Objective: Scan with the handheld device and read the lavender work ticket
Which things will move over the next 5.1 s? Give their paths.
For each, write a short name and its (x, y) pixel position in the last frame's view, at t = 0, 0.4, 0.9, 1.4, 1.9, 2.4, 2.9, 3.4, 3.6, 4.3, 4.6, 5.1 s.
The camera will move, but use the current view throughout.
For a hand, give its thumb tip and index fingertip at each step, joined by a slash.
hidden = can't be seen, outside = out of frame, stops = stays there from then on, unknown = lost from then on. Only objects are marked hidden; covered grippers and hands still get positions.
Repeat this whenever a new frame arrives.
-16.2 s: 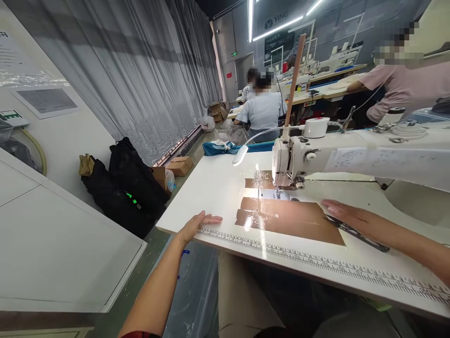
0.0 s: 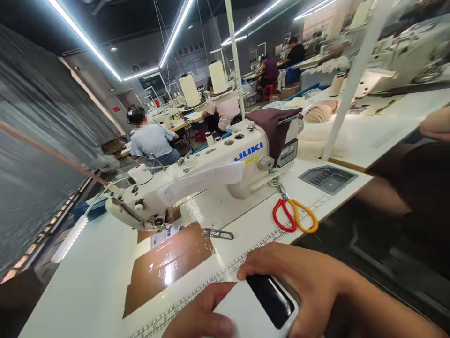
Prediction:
white handheld device with black display: (255, 310) (212, 276) (220, 267) (224, 268) (217, 269) (217, 268) (218, 269) (229, 263) (227, 263) (222, 262) (228, 259) (232, 259)
right hand: outside/(245, 284) (226, 271)/(219, 234) (225, 263)/(216, 242) (232, 264)/(226, 232) (228, 271)/(222, 232) (227, 271)/(222, 233) (228, 271)/(223, 233) (236, 256)/(235, 229) (236, 258)/(233, 230) (226, 257)/(229, 229) (229, 256)/(233, 228) (230, 258)/(234, 227)

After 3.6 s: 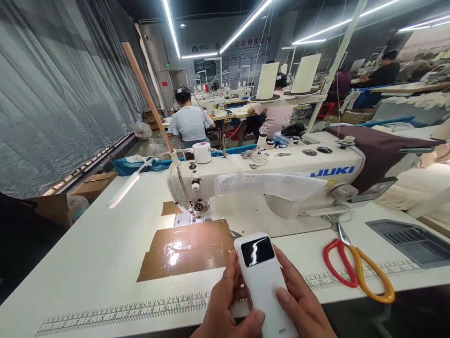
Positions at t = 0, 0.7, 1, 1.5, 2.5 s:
white handheld device with black display: (266, 284) (258, 279) (263, 279) stops
left hand: (257, 315)/(233, 253) (263, 312)/(232, 245) (266, 331)/(232, 246) (266, 316)/(234, 251) (255, 289)/(231, 250)
right hand: (278, 285)/(271, 248) (268, 278)/(269, 246) (272, 279)/(274, 246) (272, 281)/(275, 245) (275, 280)/(275, 246)

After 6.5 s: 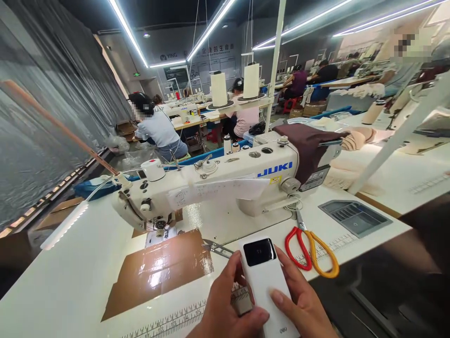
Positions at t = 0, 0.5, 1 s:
left hand: (261, 314)/(237, 253) (254, 306)/(237, 255) (254, 305)/(235, 253)

